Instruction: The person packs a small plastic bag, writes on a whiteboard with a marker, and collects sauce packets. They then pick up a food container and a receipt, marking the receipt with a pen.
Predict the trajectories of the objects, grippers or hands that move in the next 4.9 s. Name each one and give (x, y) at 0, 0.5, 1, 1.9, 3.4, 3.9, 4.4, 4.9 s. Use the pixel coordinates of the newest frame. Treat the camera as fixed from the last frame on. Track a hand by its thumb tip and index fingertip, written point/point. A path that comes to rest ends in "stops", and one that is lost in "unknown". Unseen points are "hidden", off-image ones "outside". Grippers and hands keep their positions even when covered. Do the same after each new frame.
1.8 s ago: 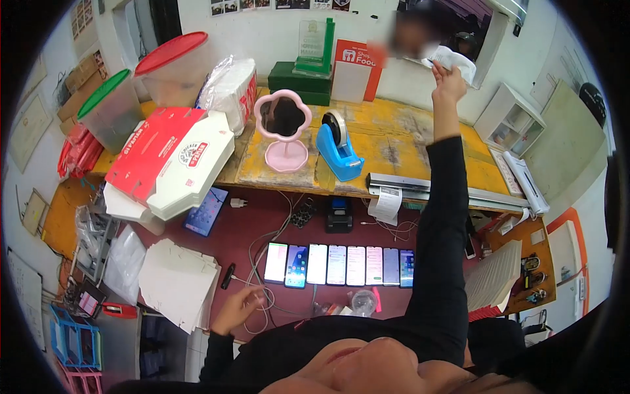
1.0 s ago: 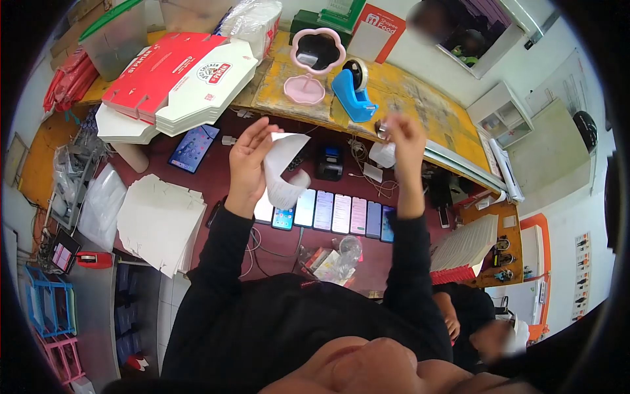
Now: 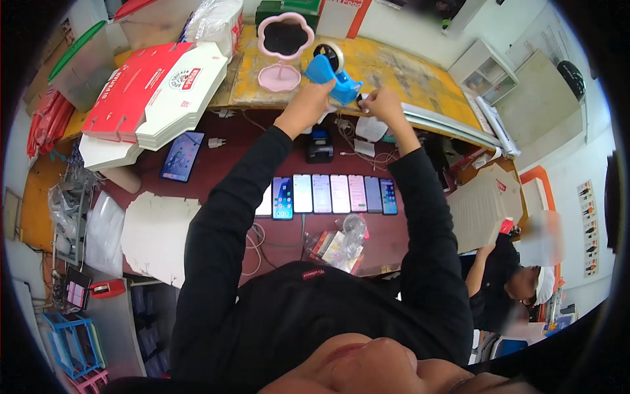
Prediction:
white paper receipt: (314, 123) (355, 207) (392, 249) (358, 260) (364, 246) (427, 235) (456, 46) (415, 52)
clear plastic bag with red food box: (337, 246) (337, 246) (337, 246) (337, 246) (350, 240) (407, 216) (441, 55) (409, 64)
left hand: (323, 104)/(336, 83) (365, 178)/(380, 143) (408, 246)/(419, 226) (349, 266)/(361, 249) (350, 229)/(352, 217) (255, 225)/(253, 219) (215, 264)/(211, 259) (218, 260)/(214, 256)
right hand: (359, 101)/(367, 108) (381, 194)/(406, 171) (404, 240)/(426, 229) (380, 253)/(388, 247) (351, 251)/(361, 245) (451, 166)/(438, 179) (474, 14)/(468, 23) (427, 19)/(425, 27)

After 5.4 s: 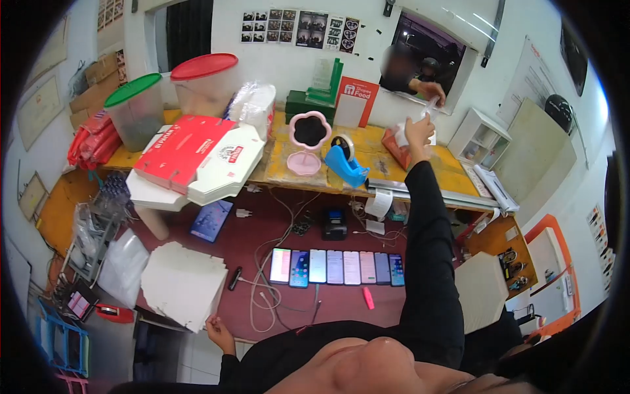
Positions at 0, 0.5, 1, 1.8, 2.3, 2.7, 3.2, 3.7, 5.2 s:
left hand: (217, 318)/(213, 314) (146, 376)/(142, 373) unknown
right hand: (408, 117)/(422, 117) (153, 348)/(145, 338) (122, 378)/(112, 372) (81, 365)/(81, 364) unknown

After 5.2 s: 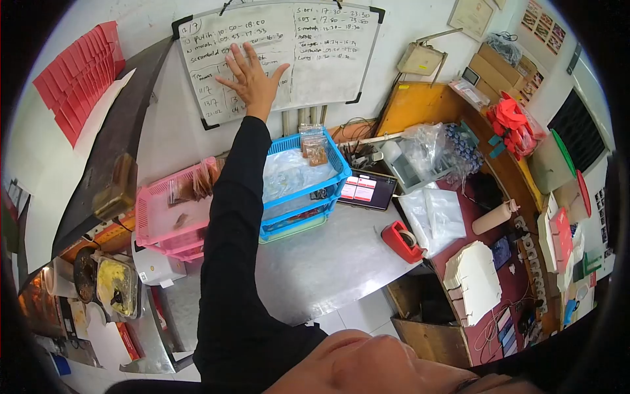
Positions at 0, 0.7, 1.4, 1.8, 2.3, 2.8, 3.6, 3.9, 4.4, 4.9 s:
thin black pen: hidden hidden hidden (424, 188) (411, 209) (394, 234) hidden hidden (246, 283) (220, 304)
white whiteboard marker: hidden hidden hidden (409, 169) (402, 167) (378, 237) (343, 238) (311, 223) (262, 68) (252, 65)
black marker cap: hidden hidden hidden hidden hidden (362, 249) (317, 264) (289, 251) (239, 302) (220, 324)
left hand: (290, 67)/(249, 43) (303, 68)/(279, 36) (292, 87)/(280, 77) (369, 236)/(372, 232) (359, 237)/(359, 230) (366, 254)/(360, 249) (326, 261)/(321, 259) (300, 244)/(292, 245) (253, 289)/(244, 298) (230, 310)/(226, 321)
right hand: (404, 364)/(405, 366) (396, 365)/(397, 366) (392, 322)/(395, 326) (423, 185)/(424, 187) (408, 169)/(410, 169) (384, 232)/(382, 233) (335, 242)/(334, 239) (303, 225)/(300, 223) (248, 59)/(251, 51) (238, 56)/(241, 52)

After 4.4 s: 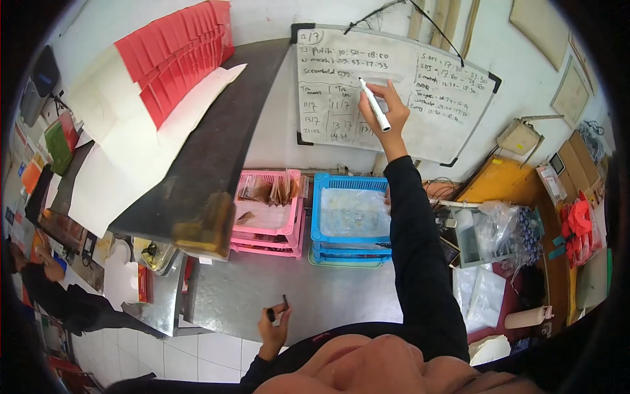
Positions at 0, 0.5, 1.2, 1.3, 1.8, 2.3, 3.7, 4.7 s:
thin black pen: (285, 301) (251, 308) (254, 305) (255, 304) (259, 299) (261, 296) (263, 297) (307, 312)
white whiteboard marker: (375, 105) (366, 98) (370, 99) (372, 101) (375, 101) (379, 103) (412, 111) (366, 301)
black marker cap: (271, 315) (243, 324) (246, 321) (247, 321) (251, 316) (252, 313) (254, 314) (296, 322)
left hand: (288, 309)/(277, 313) (258, 316)/(249, 325) (262, 313)/(253, 322) (262, 313)/(254, 322) (266, 309)/(256, 317) (267, 305)/(258, 313) (269, 306)/(260, 315) (312, 321)/(305, 321)
right hand: (365, 94)/(370, 86) (355, 86)/(360, 83) (362, 87)/(367, 84) (363, 89)/(367, 86) (367, 88)/(372, 86) (371, 89)/(376, 86) (403, 93)/(405, 95) (358, 295)/(364, 289)

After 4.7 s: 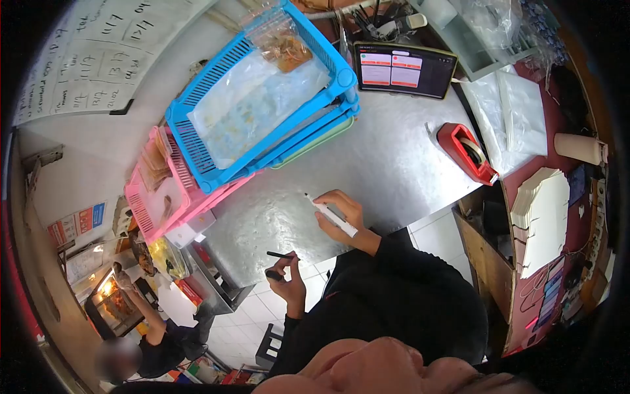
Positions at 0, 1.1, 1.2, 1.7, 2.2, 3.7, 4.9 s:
thin black pen: (281, 255) (241, 279) (241, 278) (222, 287) (231, 292) (227, 286) (228, 283)
white whiteboard marker: (332, 216) (257, 215) (252, 206) (112, 241) (66, 237) hidden hidden
black marker cap: (274, 276) (248, 297) (247, 296) (233, 303) (242, 307) (238, 302) (239, 299)
left hand: (294, 259)/(283, 270) (255, 281)/(252, 294) (255, 280)/(252, 296) (236, 288)/(236, 300) (244, 293)/(245, 305) (241, 289)/(243, 300) (242, 286)/(243, 298)
right hand: (319, 211)/(320, 202) (240, 225)/(211, 151) (231, 224)/(206, 136) unknown

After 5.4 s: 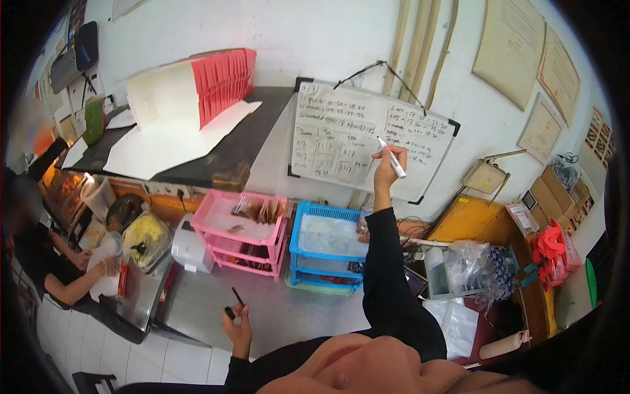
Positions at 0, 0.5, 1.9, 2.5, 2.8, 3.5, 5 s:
thin black pen: (238, 297) hidden (338, 318) (299, 348) (189, 373) (155, 311) (128, 284)
white whiteboard marker: (392, 159) (340, 274) (453, 267) hidden hidden hidden hidden
black marker cap: (230, 313) (299, 291) hidden hidden hidden hidden hidden
left hand: (244, 306)/(238, 312) (291, 295)/(301, 286) (325, 324)/(333, 316) (288, 359)/(288, 351) outside/(185, 387) (110, 347)/(109, 354) (67, 281)/(68, 278)
right hand: (386, 146)/(386, 148) (318, 279)/(324, 280) (443, 270)/(449, 274) (292, 361)/(278, 348) (175, 373)/(180, 381) (151, 316)/(156, 315) (125, 284)/(128, 281)

